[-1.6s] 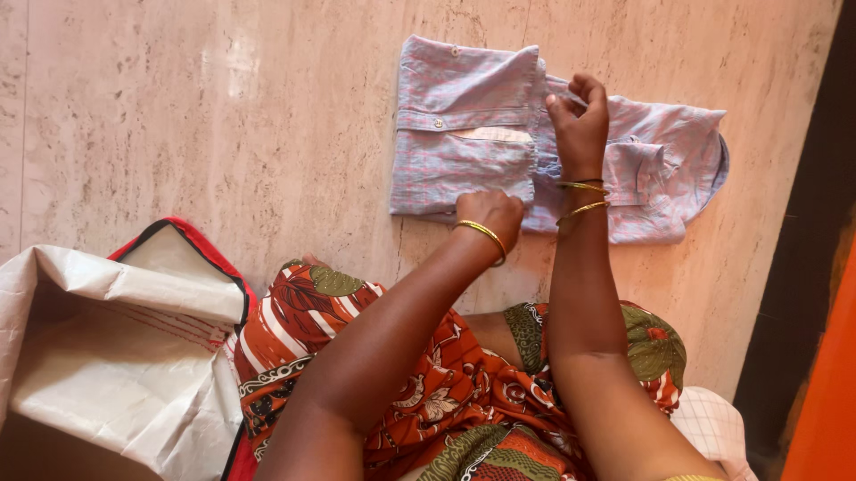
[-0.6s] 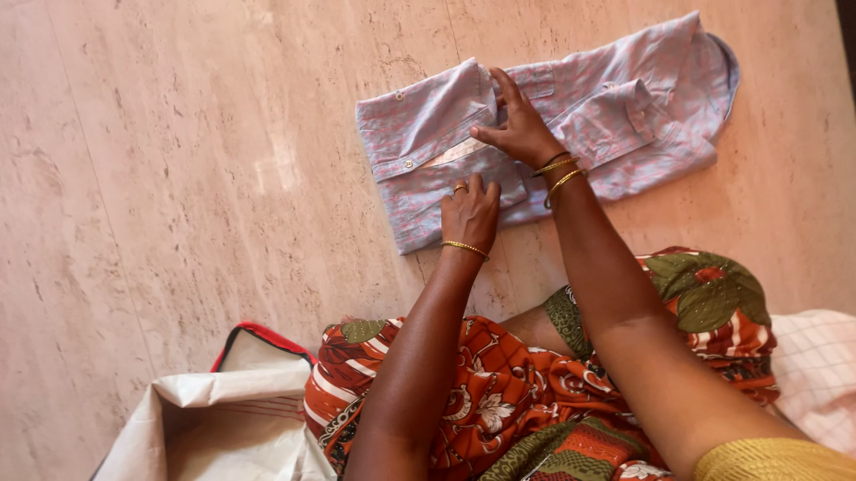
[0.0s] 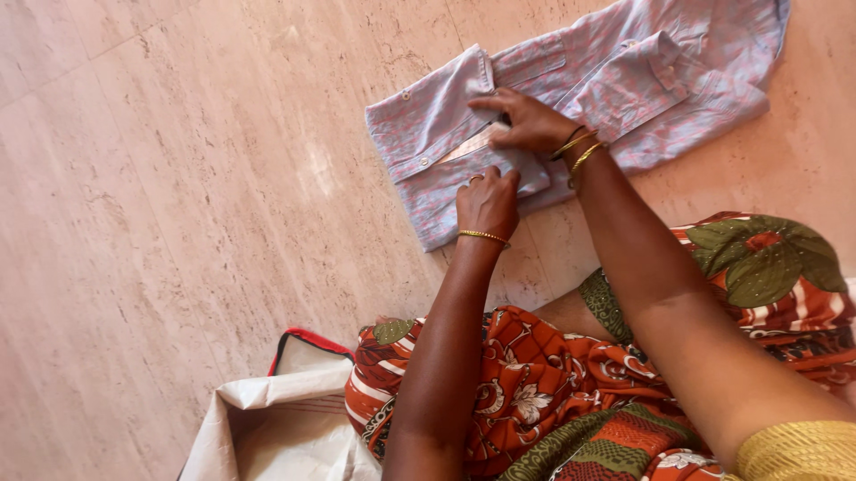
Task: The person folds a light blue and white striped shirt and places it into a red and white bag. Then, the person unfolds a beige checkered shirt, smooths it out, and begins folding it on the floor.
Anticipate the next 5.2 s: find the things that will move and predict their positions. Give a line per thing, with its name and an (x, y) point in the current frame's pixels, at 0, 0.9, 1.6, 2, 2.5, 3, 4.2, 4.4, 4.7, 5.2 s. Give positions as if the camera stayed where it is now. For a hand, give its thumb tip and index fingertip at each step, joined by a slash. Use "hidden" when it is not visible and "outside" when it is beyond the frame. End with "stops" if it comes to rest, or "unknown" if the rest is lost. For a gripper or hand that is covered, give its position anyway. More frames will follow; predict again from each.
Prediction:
light blue and pink patterned shirt: (568, 107) (566, 110) (566, 119) (570, 119) (565, 119) (570, 113) (585, 86) (595, 78) (591, 71) (643, 50)
left hand: (502, 196)/(511, 184) (481, 196)/(482, 180) (527, 216)/(511, 163) (536, 233)/(523, 176) (545, 243)/(538, 190) (547, 246)/(544, 194) (443, 139)/(393, 117) (479, 136)/(452, 94) (460, 124)/(454, 102) (587, 215)/(593, 166)
right hand: (490, 148)/(463, 100) (513, 138)/(518, 115) (501, 124)/(495, 120) (512, 143)/(502, 105) (501, 114)/(503, 102) (501, 118)/(512, 91) (446, 119)/(452, 126) (455, 118)/(452, 113) (563, 59)/(561, 29) outside

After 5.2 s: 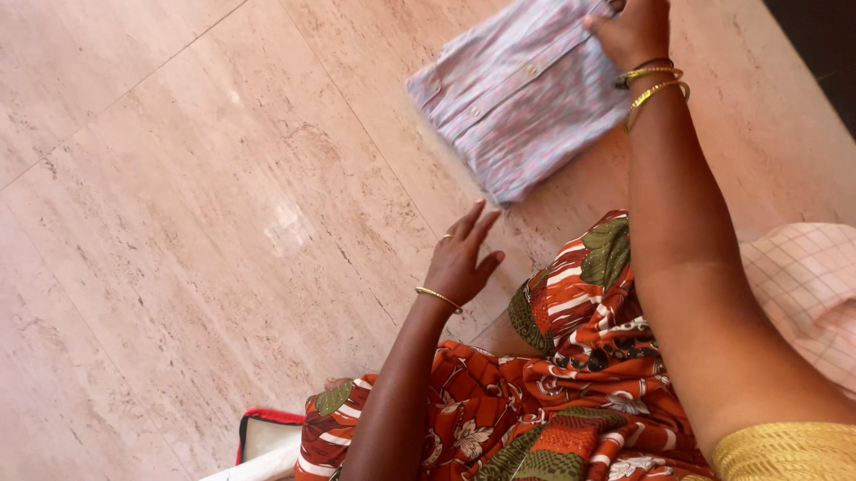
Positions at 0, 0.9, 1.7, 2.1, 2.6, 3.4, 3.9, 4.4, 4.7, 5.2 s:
light blue and pink patterned shirt: (524, 94) (375, 202) (384, 185) (400, 152) (387, 141) (381, 163) (377, 171) (381, 161) (402, 155) (424, 171)
left hand: (500, 254)/(494, 210) (445, 218)/(412, 184) (450, 237)/(415, 183) (446, 203)/(417, 169) (321, 206)/(345, 187) (388, 204)/(355, 216) (358, 210)/(346, 218) (363, 210)/(332, 222) (410, 215)/(335, 204) (359, 240)/(328, 233)
right hand: (585, 24)/(604, 6) (435, 169)/(453, 158) (431, 140)/(440, 126) (437, 94)/(431, 62) (386, 237)/(348, 213) (389, 165)/(364, 125) (393, 175)/(376, 143) (420, 177)/(393, 127) (435, 180)/(414, 127) (485, 145)/(512, 87)

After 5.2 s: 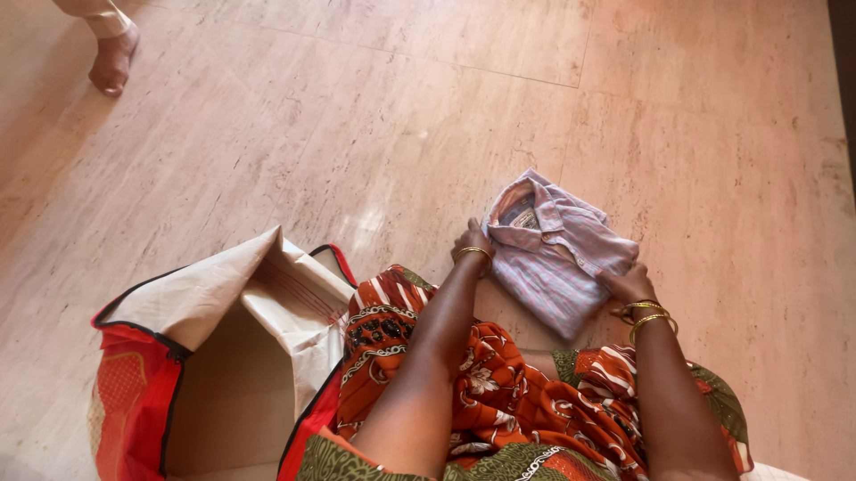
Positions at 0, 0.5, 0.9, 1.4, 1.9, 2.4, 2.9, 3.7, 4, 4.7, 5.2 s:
light blue and pink patterned shirt: (555, 251) (549, 267) (527, 266) (253, 379) (247, 480) (207, 411) (202, 352) hidden hidden (214, 321) (214, 321)
beige checkered garment: (773, 473) (773, 473) (773, 473) (773, 473) (773, 473) (773, 473) (773, 473) (696, 465) (705, 457) (694, 386) (555, 368)
left hand: (487, 244)/(473, 226) (504, 261)/(497, 240) (478, 282)/(477, 252) (166, 480)/(151, 435) (194, 472)/(198, 446) (191, 408)/(145, 405) (247, 382)/(218, 344) outside outside (636, 437)/(640, 395) (536, 383)/(535, 355)
right hand: (597, 273)/(633, 265) (576, 292)/(578, 279) (560, 297)/(571, 264) (301, 396)/(295, 356) outside/(259, 469) outside outside/(264, 472) outside/(764, 478) outside/(724, 477) outside outside/(593, 436)

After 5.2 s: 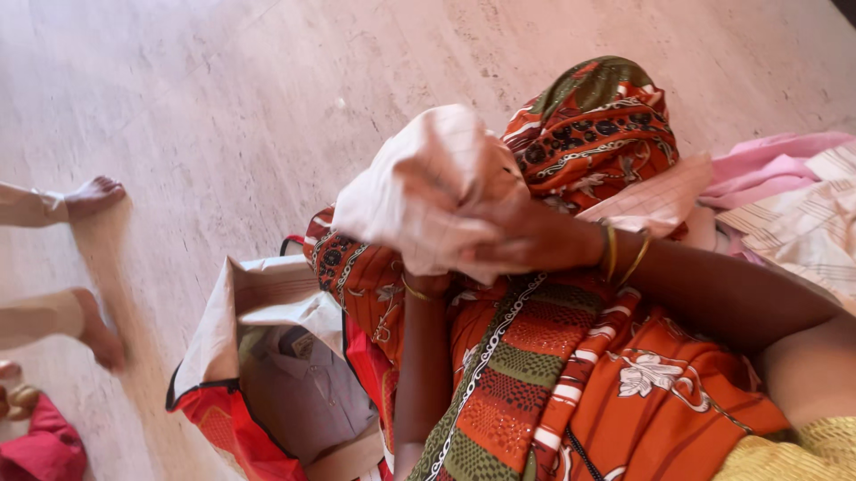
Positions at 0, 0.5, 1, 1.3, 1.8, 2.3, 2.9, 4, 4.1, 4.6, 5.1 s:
beige checkered garment: (435, 187) (381, 199) (358, 217) (342, 227) (348, 221) (375, 180) (377, 194) (375, 195) (371, 193) (369, 191) (344, 186)
left hand: (447, 209)/(445, 187) (322, 217)/(321, 177) (323, 229)/(320, 192) (330, 231)/(326, 194) (341, 229)/(335, 192) (386, 230)/(386, 190) (376, 225)/(374, 186) (375, 215)/(375, 177) (374, 219)/(372, 181) (372, 220)/(374, 183) (229, 214)/(232, 173)
right hand: (466, 266)/(431, 218) (565, 144)/(585, 72) (593, 199)/(576, 117) (579, 14)/outside (436, 190)/(435, 121) (430, 230)/(417, 186) (429, 218)/(419, 179) (429, 212)/(419, 175) (427, 215)/(418, 179) (428, 215)/(418, 179) (457, 83)/(449, 61)

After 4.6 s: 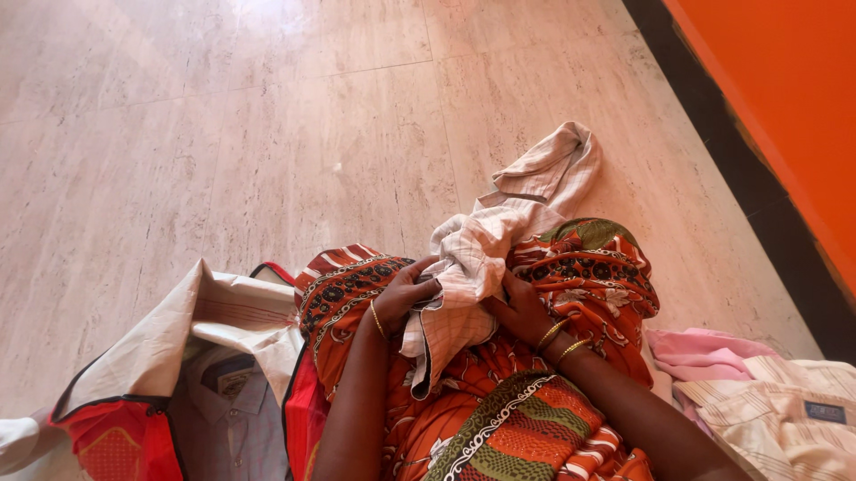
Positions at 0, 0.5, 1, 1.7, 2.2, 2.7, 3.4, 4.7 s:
beige checkered garment: (479, 247) (483, 230) (492, 219) (410, 188) (454, 220) (377, 208) (392, 238) (422, 269)
left hand: (439, 283)/(447, 260) (347, 224)/(360, 202) (494, 329)/(463, 223) (330, 144)/(336, 141) (423, 214)/(424, 197) (221, 182)/(213, 173) (202, 222)/(190, 211) (393, 286)/(392, 281)
right hand: (485, 297)/(486, 270) (549, 218)/(546, 206) (513, 162)/(513, 148) (495, 182)/(492, 169) (483, 220)/(480, 199) (545, 191)/(551, 190) (577, 165)/(576, 168) (500, 251)/(500, 251)

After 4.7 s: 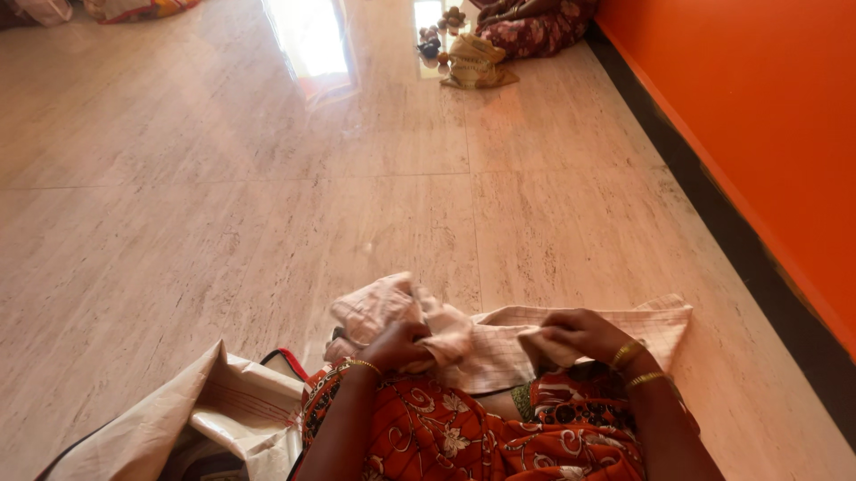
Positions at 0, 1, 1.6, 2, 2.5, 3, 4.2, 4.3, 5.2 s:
beige checkered garment: (461, 337) (453, 282) (434, 285) (437, 288) (453, 283) (455, 288) (451, 292) (448, 293) (440, 294)
left hand: (429, 350)/(429, 344) (427, 322)/(404, 304) (429, 336)/(419, 301) (425, 338)/(408, 305) (421, 326)/(394, 311) (393, 291)/(379, 262) (421, 335)/(403, 327) (421, 335)/(403, 329) (426, 332)/(416, 325)
right hand: (547, 332)/(546, 331) (543, 368)/(545, 348) (561, 292)/(568, 290) (609, 273)/(618, 260) (569, 324)/(582, 306) (596, 324)/(608, 322) (626, 298)/(625, 285) (625, 302)/(631, 288) (612, 300)/(627, 275)

